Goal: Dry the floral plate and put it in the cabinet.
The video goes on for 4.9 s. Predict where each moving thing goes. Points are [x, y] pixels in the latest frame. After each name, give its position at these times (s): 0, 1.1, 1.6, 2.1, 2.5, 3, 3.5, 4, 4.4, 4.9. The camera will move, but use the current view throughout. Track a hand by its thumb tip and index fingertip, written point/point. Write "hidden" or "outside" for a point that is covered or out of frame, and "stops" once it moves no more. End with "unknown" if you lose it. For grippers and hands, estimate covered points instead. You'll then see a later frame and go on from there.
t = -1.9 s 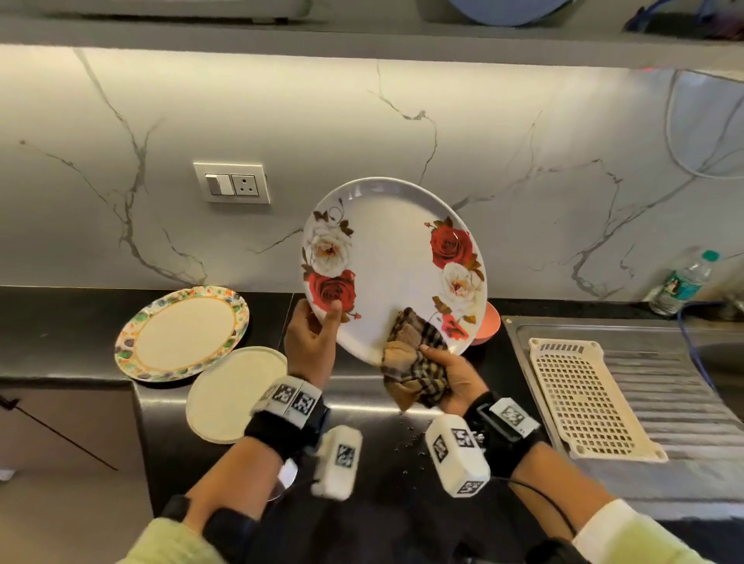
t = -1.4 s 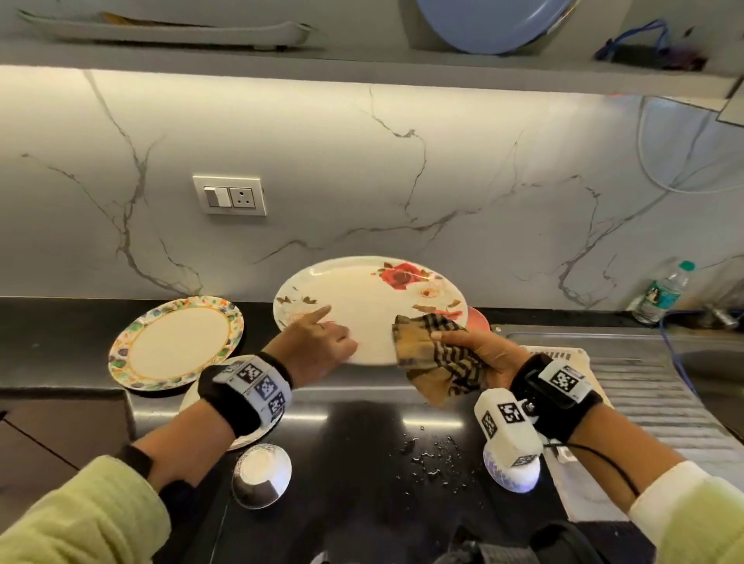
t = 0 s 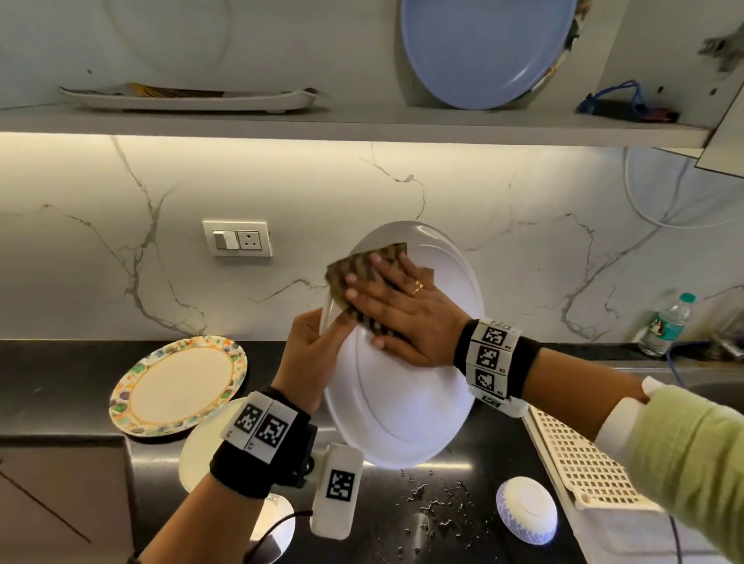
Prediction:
white plate with rose pattern: [401, 344] [393, 336] [390, 343] [402, 327] [374, 308] [377, 300] [368, 317] [406, 341] [407, 288] [416, 320]
yellow and black checked cloth: [363, 279] [352, 302] [439, 313] [373, 333] [447, 320] [406, 349] [482, 318] [443, 263] [443, 419] [485, 396]
left hand: [362, 307]/[370, 328] [322, 290]/[353, 314] [325, 288]/[329, 340] [338, 275]/[347, 302] [287, 275]/[306, 276] [299, 282]/[316, 284] [275, 276]/[293, 274] [349, 287]/[341, 334] [350, 276]/[339, 329] [398, 317]/[371, 355]
right hand: [373, 322]/[354, 274] [352, 343]/[342, 290] [430, 348]/[431, 305] [366, 377]/[360, 326] [438, 354]/[434, 317] [386, 402]/[387, 358] [487, 352]/[464, 322] [439, 297]/[422, 248] [430, 406]/[422, 369] [461, 362]/[442, 375]

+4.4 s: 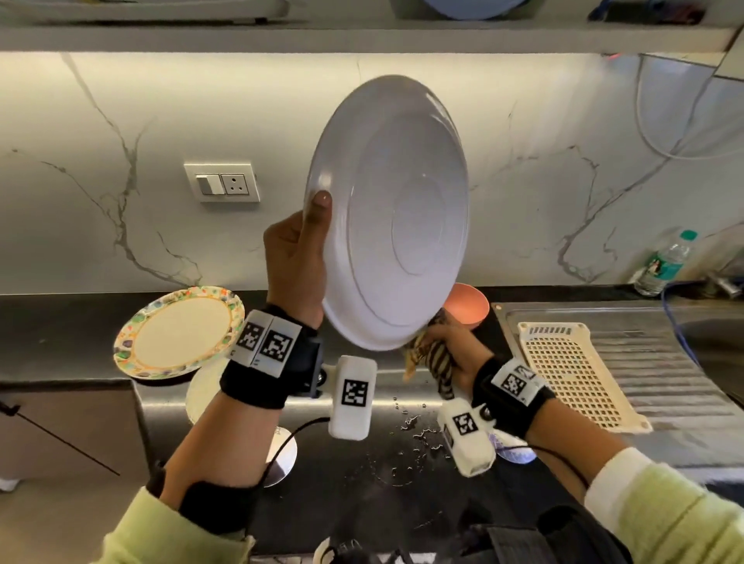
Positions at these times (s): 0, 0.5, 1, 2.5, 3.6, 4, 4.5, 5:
white plate with rose pattern: [389, 213] [399, 245] [384, 325] [326, 161] outside outside [382, 68] [380, 98]
yellow and black checked cloth: [432, 352] [473, 327] [498, 364] [469, 274] [483, 107] outside outside [367, 76]
left hand: [327, 197]/[322, 259] [380, 241]/[354, 284] [384, 370]/[356, 357] [270, 262]/[258, 224] outside outside outside/[247, 14] outside/[264, 52]
right hand: [420, 340]/[412, 306] [450, 295]/[431, 309] [468, 336]/[460, 336] [446, 230]/[425, 241] [483, 15]/[456, 51] outside [301, 41]/outside [368, 178]/[333, 100]

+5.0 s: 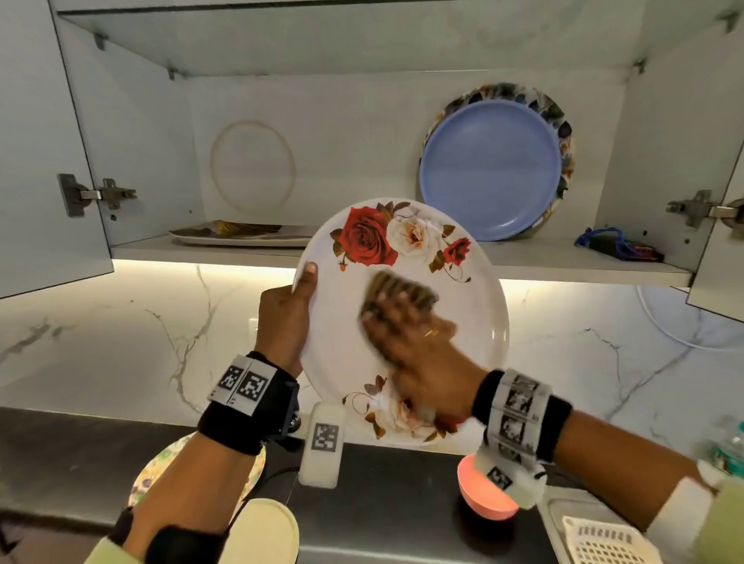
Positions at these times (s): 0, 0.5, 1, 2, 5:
white plate with rose pattern: [402, 322] [376, 313] [353, 283] [372, 180] hidden
yellow and black checked cloth: [395, 300] [449, 345] [534, 396] [481, 230] [425, 203]
left hand: [313, 260]/[326, 292] [284, 275]/[300, 296] [247, 270]/[264, 289] [287, 191]/[281, 193] unknown
right hand: [391, 370]/[370, 315] [472, 385]/[427, 368] [524, 373]/[524, 390] [459, 194]/[460, 213] [420, 174]/[425, 158]

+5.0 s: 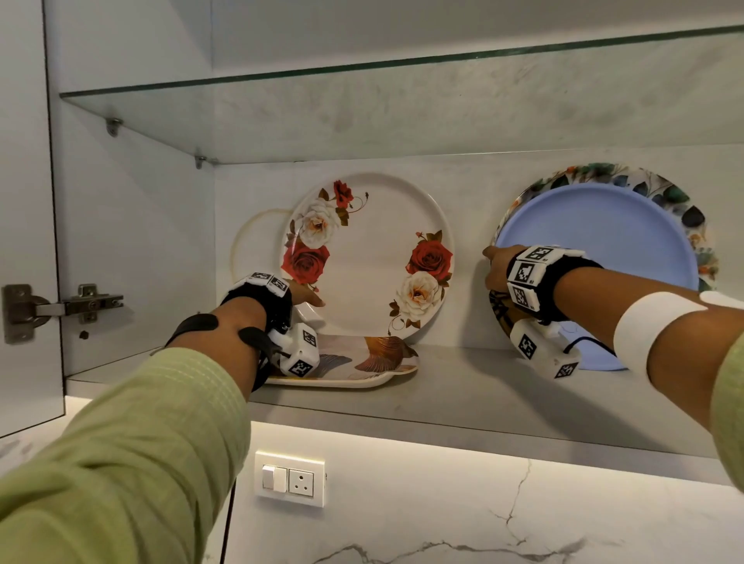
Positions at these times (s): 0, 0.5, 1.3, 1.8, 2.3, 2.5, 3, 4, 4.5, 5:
white plate with rose pattern: hidden [402, 263] [416, 263] [428, 259] stops
yellow and black checked cloth: [502, 312] [524, 315] [509, 327] [518, 320] [603, 326] [684, 304] [678, 300] [721, 308] outside outside
blue plate: [595, 262] [595, 262] [595, 262] [595, 262] [595, 262] [595, 262] [595, 262] [595, 262] [595, 262] [578, 399]
plate with colorful leaf rim: [604, 250] [604, 250] [604, 250] [704, 293] [628, 258] [596, 255] [585, 254] [627, 266] [638, 266] [688, 265]
right hand: [496, 275]/[498, 253] [511, 283]/[519, 262] [503, 290]/[511, 274] [500, 289]/[521, 280] [556, 286]/[580, 293] [638, 255]/[665, 260] [672, 249]/[683, 252] [725, 272]/outside [738, 264]/outside [687, 378]/[726, 402]

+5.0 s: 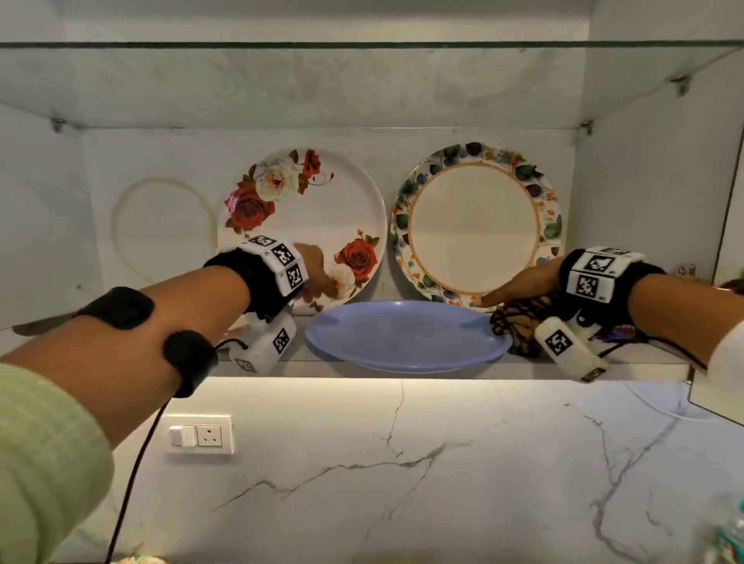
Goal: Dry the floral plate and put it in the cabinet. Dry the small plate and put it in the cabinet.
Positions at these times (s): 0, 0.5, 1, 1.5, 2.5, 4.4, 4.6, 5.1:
yellow and black checked cloth: [521, 322] [552, 316] [572, 243] [556, 259] [542, 264] outside outside outside
blue plate: [408, 335] [421, 320] [475, 211] [477, 238] [477, 264] stops
left hand: [338, 297]/[316, 299] [325, 320]/[300, 313] [397, 237]/[378, 227] [401, 240]/[400, 245] [416, 250]/[393, 207] outside outside outside
right hand: [477, 312]/[503, 327] [506, 322]/[539, 331] [550, 221]/[574, 224] [550, 252]/[565, 245] [523, 221]/[532, 235] outside outside outside

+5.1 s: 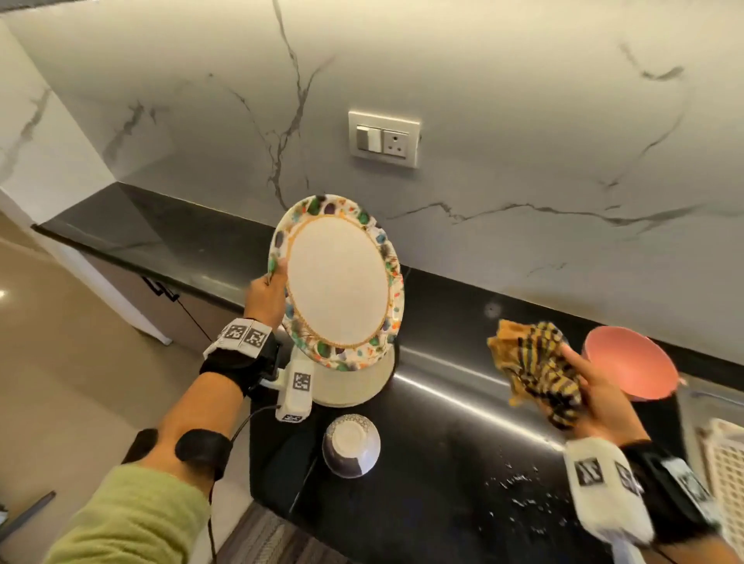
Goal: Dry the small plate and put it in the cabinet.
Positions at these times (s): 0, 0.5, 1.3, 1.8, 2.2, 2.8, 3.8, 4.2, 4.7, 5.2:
yellow and black checked cloth: [537, 369] [613, 368] [583, 221] outside [600, 250] outside outside [638, 327] [647, 403] [571, 417]
plate with colorful leaf rim: [337, 283] [492, 309] [605, 410] [669, 423] [682, 420] outside [674, 373] [702, 400] [645, 321] [635, 298]
left hand: [280, 255]/[291, 284] [377, 263]/[407, 269] [516, 276]/[546, 297] [567, 285]/[594, 308] [565, 268]/[605, 282] [635, 307]/[657, 331] [544, 264]/[584, 274] [556, 268]/[591, 291] [491, 234]/[528, 255] [500, 223]/[529, 248]
right hand: [556, 342]/[538, 344] [626, 339]/[591, 327] [559, 294]/[575, 210] [733, 271]/outside [563, 346]/[574, 256] outside [679, 355]/[711, 320] [584, 392]/[601, 318] [653, 466]/[628, 414] [547, 483]/[550, 419]

